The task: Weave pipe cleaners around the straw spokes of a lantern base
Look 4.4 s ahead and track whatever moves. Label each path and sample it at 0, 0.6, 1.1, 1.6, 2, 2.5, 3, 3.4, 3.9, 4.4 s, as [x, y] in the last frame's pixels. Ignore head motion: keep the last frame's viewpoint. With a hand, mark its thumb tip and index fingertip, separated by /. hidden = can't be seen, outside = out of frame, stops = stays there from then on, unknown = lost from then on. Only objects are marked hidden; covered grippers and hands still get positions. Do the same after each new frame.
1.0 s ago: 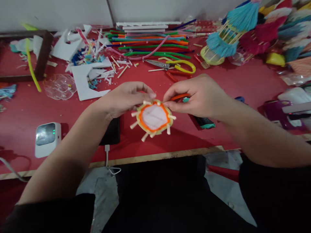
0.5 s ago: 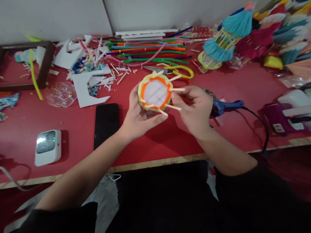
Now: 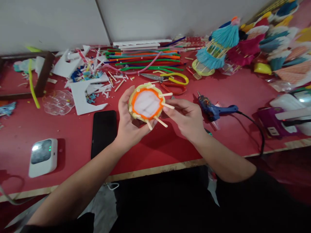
round lantern base with straw spokes: [146, 103] [147, 102] [144, 101] [143, 100] [145, 101] [145, 102] [146, 103] [146, 105] [142, 102] [137, 100]
orange pipe cleaner: [158, 111] [156, 113] [158, 122] [155, 113] [156, 113] [156, 114] [157, 113] [161, 114] [154, 115] [156, 112]
left hand: [162, 131]/[136, 92] [158, 126]/[138, 94] [156, 119]/[131, 91] [155, 116]/[129, 88] [155, 116]/[133, 88] [154, 115]/[134, 89] [156, 116]/[137, 88] [155, 121]/[141, 93] [151, 115]/[132, 90] [148, 111]/[124, 87]
right hand: [162, 108]/[163, 105] [160, 109]/[160, 109] [154, 120]/[156, 116] [152, 117]/[156, 118] [153, 118]/[155, 121] [156, 118]/[157, 121] [160, 116]/[156, 116] [159, 116]/[158, 117] [158, 117]/[156, 119] [223, 116]/[219, 104]

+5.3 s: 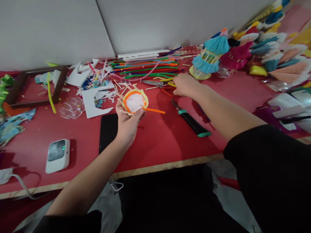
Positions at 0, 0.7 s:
round lantern base with straw spokes: [135, 102] [125, 101]
orange pipe cleaner: [153, 110] [144, 103]
scissors with yellow and red handles: [164, 83] [173, 132]
left hand: [145, 109]/[124, 95] [137, 106]/[111, 95]
right hand: [173, 92]/[173, 90] [173, 136]/[188, 148]

